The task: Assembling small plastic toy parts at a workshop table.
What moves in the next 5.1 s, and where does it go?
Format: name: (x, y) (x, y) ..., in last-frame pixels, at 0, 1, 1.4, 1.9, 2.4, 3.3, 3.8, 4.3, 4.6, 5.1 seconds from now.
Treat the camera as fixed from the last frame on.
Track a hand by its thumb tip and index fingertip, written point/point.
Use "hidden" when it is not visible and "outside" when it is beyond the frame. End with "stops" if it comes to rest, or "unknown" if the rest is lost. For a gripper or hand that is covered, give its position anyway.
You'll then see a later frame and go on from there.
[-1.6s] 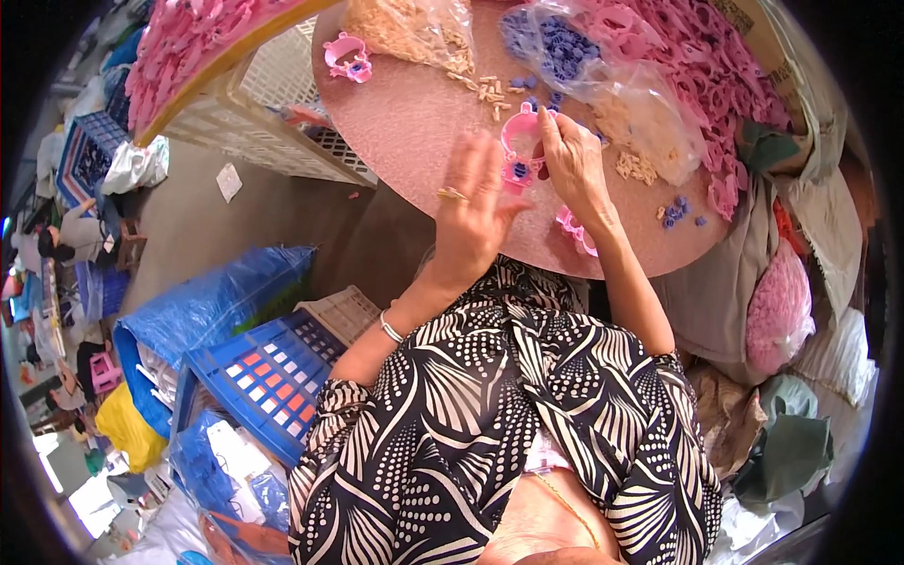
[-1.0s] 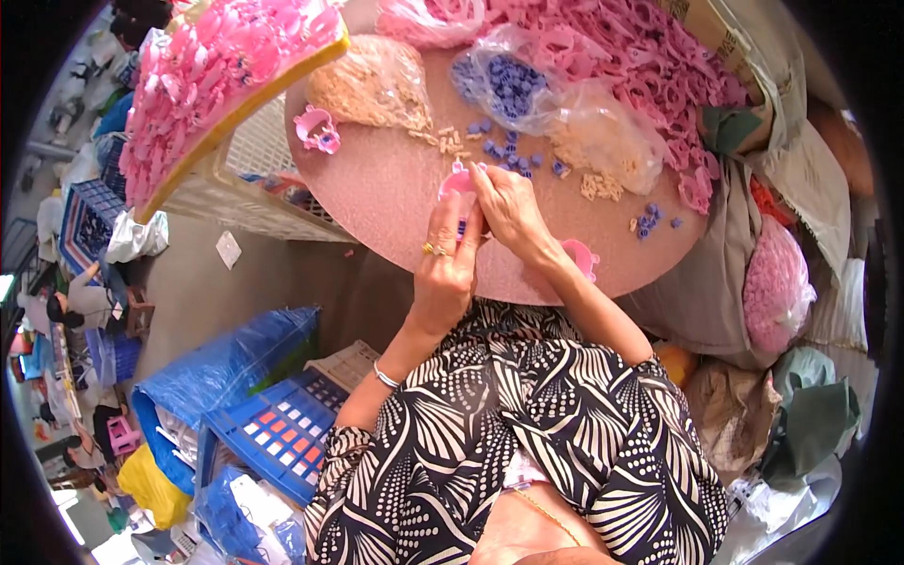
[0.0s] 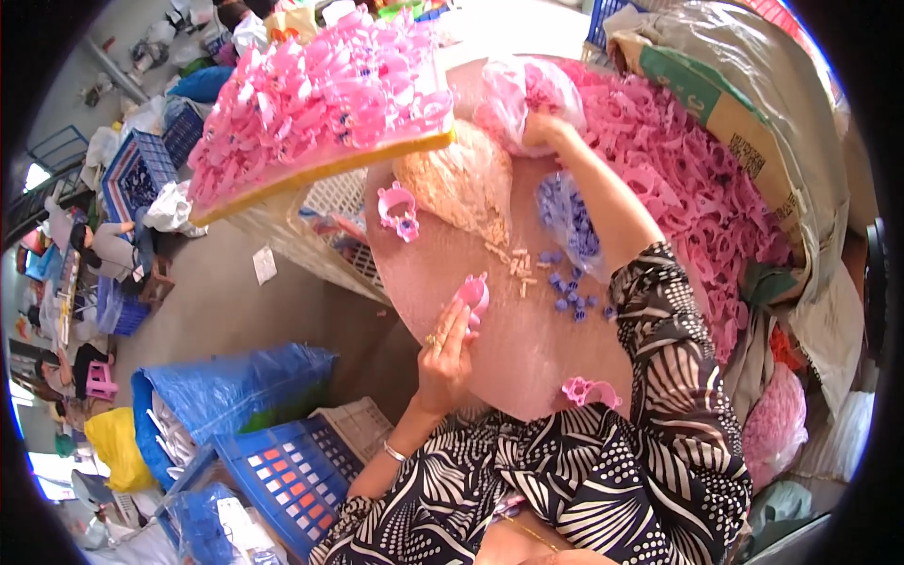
pink ring-shaped toy body: (473, 297) (421, 296) (429, 292) (434, 290) (479, 320) (516, 338) (471, 315) (496, 327) (520, 329) (520, 349)
handful of small pink parts: hidden (497, 192) (470, 305) (488, 317) stops
small pink toy limb: hidden hidden (477, 365) (477, 365) (507, 358) (522, 355) (533, 331) (543, 324) (521, 352) (515, 376)
left hand: (468, 334)/(466, 307) (418, 324)/(408, 306) (429, 315)/(418, 299) (440, 309)/(425, 293) (441, 334)/(454, 323) (484, 357)/(492, 334) (434, 328)/(449, 336) (452, 329)/(466, 328) (480, 332)/(492, 319) (491, 357)/(495, 337)
right hand: (523, 127)/(529, 111) (489, 189)/(476, 188) (484, 328)/(454, 295) (481, 376)/(479, 360) (514, 361)/(510, 349) (516, 360)/(539, 346) (531, 337)/(543, 328) (549, 327)/(544, 324) (522, 358)/(532, 346) (523, 367)/(530, 355)

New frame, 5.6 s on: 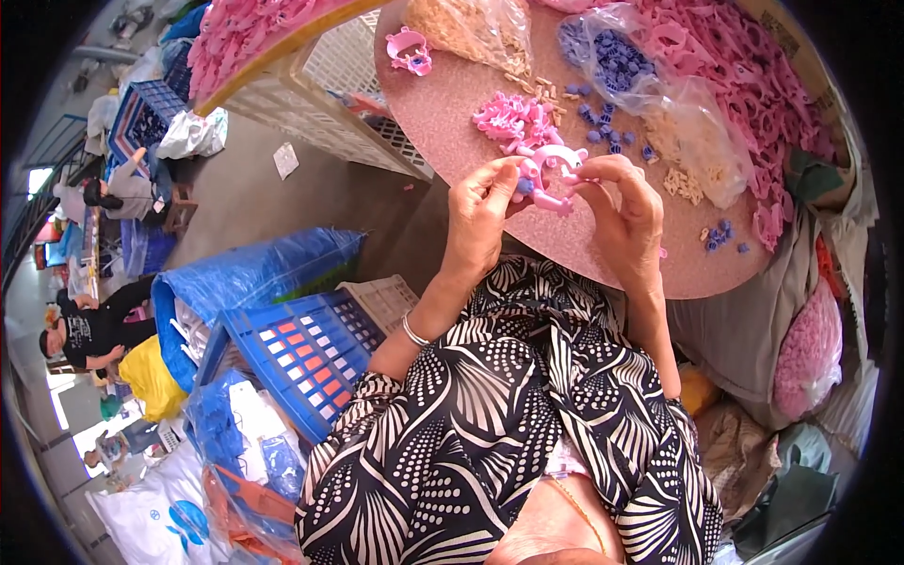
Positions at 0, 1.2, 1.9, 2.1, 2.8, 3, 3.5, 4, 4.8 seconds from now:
pink ring-shaped toy body: (552, 171) (534, 183) (356, 5) outside hidden hidden hidden hidden hidden
pink ring-shaped toy body: (635, 246) (635, 246) (635, 246) (635, 246) (635, 246) (635, 246) (635, 246) (636, 232) (592, 201)
left hand: (514, 166)/(527, 159) (524, 188)/(537, 187) (311, 29)/(332, 15) outside outside outside (491, 139)/(495, 122) (582, 243)/(599, 206) (587, 252)/(601, 231)
right hand: (576, 187)/(576, 176) (543, 152)/(530, 113) (612, 133)/(617, 97) (643, 157)/(650, 135) (672, 172)/(671, 162) (678, 169)/(676, 161) (673, 211)/(674, 202) (609, 258)/(652, 200) (616, 161)/(623, 147)

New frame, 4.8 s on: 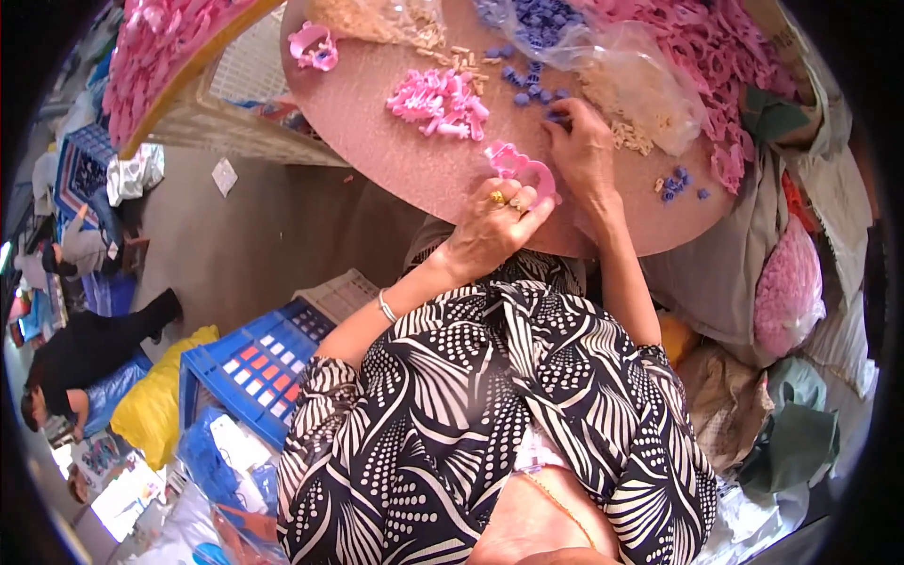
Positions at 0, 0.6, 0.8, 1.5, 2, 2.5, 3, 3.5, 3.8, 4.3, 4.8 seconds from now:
pink ring-shaped toy body: (524, 172) (510, 173) (508, 173) (510, 185) (511, 158) (504, 179) (509, 157) (517, 150) (520, 154) (507, 185) (522, 179)
small blue plastic insert: (557, 117) (513, 165) (509, 159) (559, 163) (546, 152) (531, 141) (515, 130) (541, 163) (542, 164) (515, 194) (507, 193)
left hand: (529, 224)/(541, 200) (504, 234)/(520, 209) (502, 233)/(520, 210) (502, 192)/(515, 157) (487, 199)/(482, 153) (483, 196)/(456, 178) (515, 209)/(484, 166) (504, 195)/(483, 167) (498, 198)/(479, 164) (509, 210)/(506, 168) (509, 215)/(506, 171)
right hand: (549, 123)/(554, 106) (522, 173)/(522, 153) (519, 166)/(519, 149) (563, 157)/(557, 154) (552, 173)/(551, 164) (504, 147)/(498, 132) (515, 138)/(511, 119) (545, 176)/(546, 155) (549, 177)/(549, 154) (521, 180)/(509, 162) (542, 173)/(537, 161)

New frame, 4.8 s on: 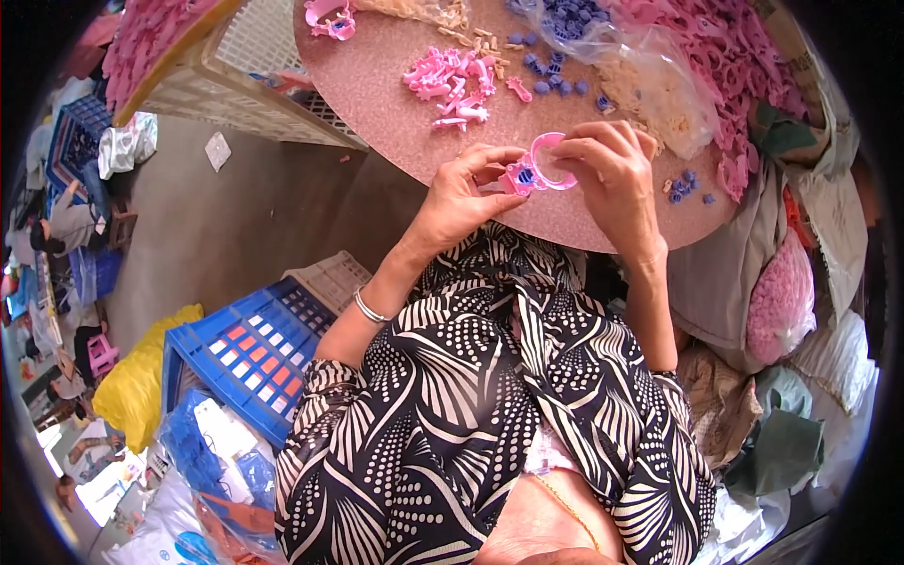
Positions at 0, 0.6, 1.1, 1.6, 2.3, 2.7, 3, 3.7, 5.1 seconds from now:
pink ring-shaped toy body: (544, 164) (533, 158) (508, 147) (521, 145) (528, 141) (530, 141) (521, 137) (532, 154) (501, 136)
small blue plastic insert: (525, 177) hidden hidden (507, 171) (509, 167) (511, 171) (504, 164) (513, 178) (487, 158)
small beige peg: hidden hidden hidden (612, 143) (518, 152) (514, 156) (524, 159) hidden hidden
left hand: (525, 200)/(525, 155) (503, 198)/(513, 163) (494, 190)/(499, 163) (510, 194)/(501, 167) (512, 188)/(505, 170) (517, 191)/(509, 172) (512, 189)/(502, 168) (517, 202)/(505, 184) (488, 182)/(478, 159)
right hand: (564, 159)/(562, 146) (566, 141)/(544, 150) (624, 142)/(632, 134) (616, 151)/(617, 142) (529, 159)/(527, 147) (529, 163)/(526, 151) (547, 161)/(541, 154) (546, 175)/(539, 165) (520, 38)/(518, 34)

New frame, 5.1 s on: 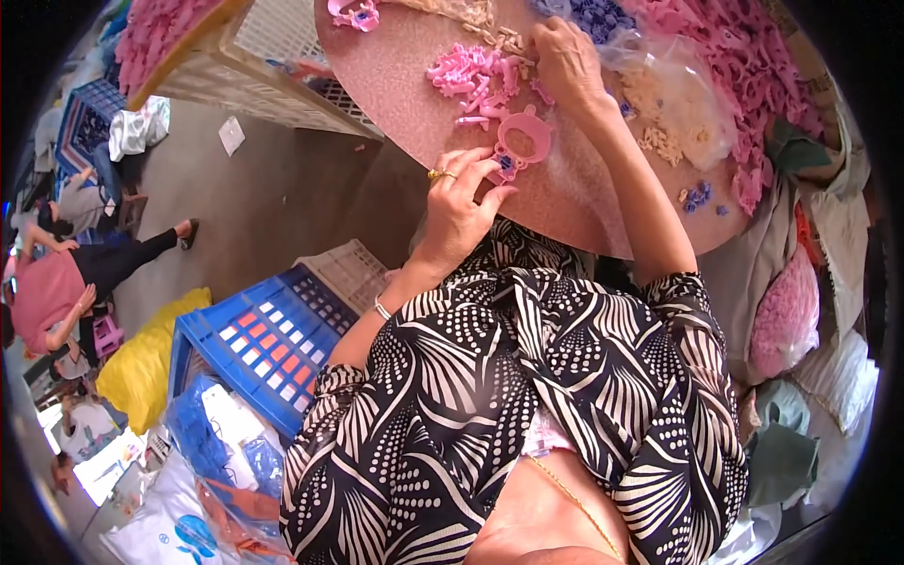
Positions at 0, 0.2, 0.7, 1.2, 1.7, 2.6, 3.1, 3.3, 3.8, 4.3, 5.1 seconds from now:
pink ring-shaped toy body: (520, 144) (519, 147) (519, 147) (526, 147) (530, 151) (542, 151) (562, 159) (563, 158) (574, 164) (554, 165) (488, 122)
small blue plastic insert: (504, 164) (502, 168) (503, 169) (512, 169) (516, 172) (523, 169) (543, 184) (543, 185) (547, 192) (536, 187) (477, 152)
small beige peg: hidden hidden hidden hidden hidden (565, 137) (545, 169) (547, 173) (553, 181) hidden hidden
left hand: (504, 187)/(496, 165) (500, 193)/(493, 169) (505, 199)/(497, 170) (515, 191)/(501, 163) (517, 196)/(508, 170) (524, 194)/(519, 173) (545, 210)/(541, 188) (544, 210)/(540, 189) (547, 217)/(544, 200) (537, 210)/(536, 182) (460, 139)/(472, 135)
right hand: (542, 44)/(540, 40) (560, 80)/(553, 70) (670, 181)/(671, 166) (647, 165)/(647, 153) (594, 108)/(593, 99) (584, 145)/(578, 133) (566, 172)/(564, 167) (564, 176)/(579, 167) (563, 185)/(586, 173) (583, 149)/(583, 129) (546, 112)/(550, 95)

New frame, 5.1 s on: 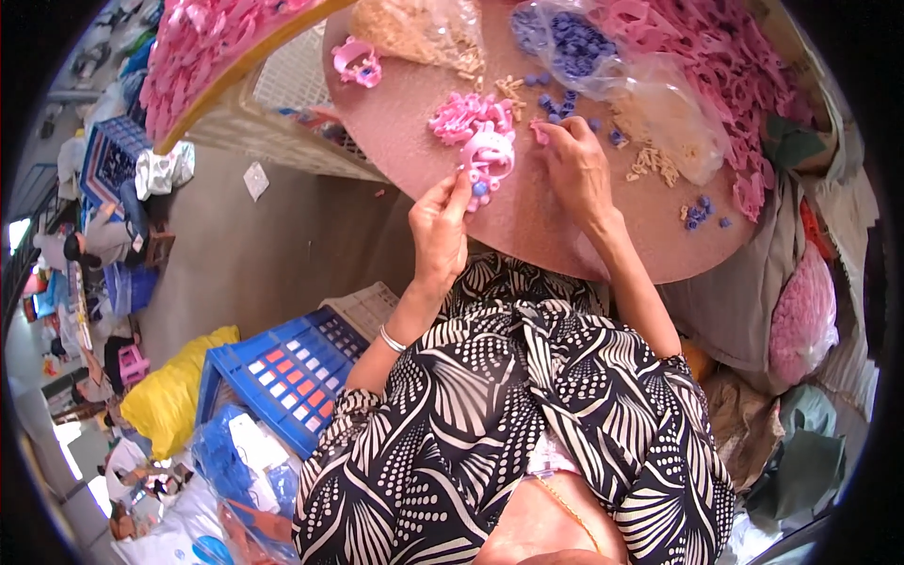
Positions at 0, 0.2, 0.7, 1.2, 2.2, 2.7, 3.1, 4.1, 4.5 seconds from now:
pink ring-shaped toy body: (487, 160) (484, 156) (484, 154) (494, 168) (501, 170) (482, 166) (496, 172) (455, 148) (485, 159)
small blue plastic insert: (480, 189) (479, 184) (473, 181) (494, 203) hidden hidden hidden (464, 184) hidden
small pink toy limb: (540, 133) (537, 131) (541, 176) (530, 158) (517, 192) (505, 192) (513, 198) (479, 179) (494, 189)
left hand: (463, 178)/(474, 174) (459, 174)/(471, 168) (447, 171)/(468, 172) (479, 189)/(479, 182) (491, 192)/(477, 175) (468, 190)/(459, 178) (484, 197)/(469, 181) (448, 171)/(444, 162) (474, 183)/(462, 171)
right hand: (542, 144)/(544, 128) (548, 137)/(546, 130) (554, 168)/(537, 169) (520, 163)/(521, 158) (510, 195)/(511, 192) (498, 196)/(512, 173) (503, 203)/(519, 185) (516, 181)/(519, 160) (510, 195)/(509, 186)

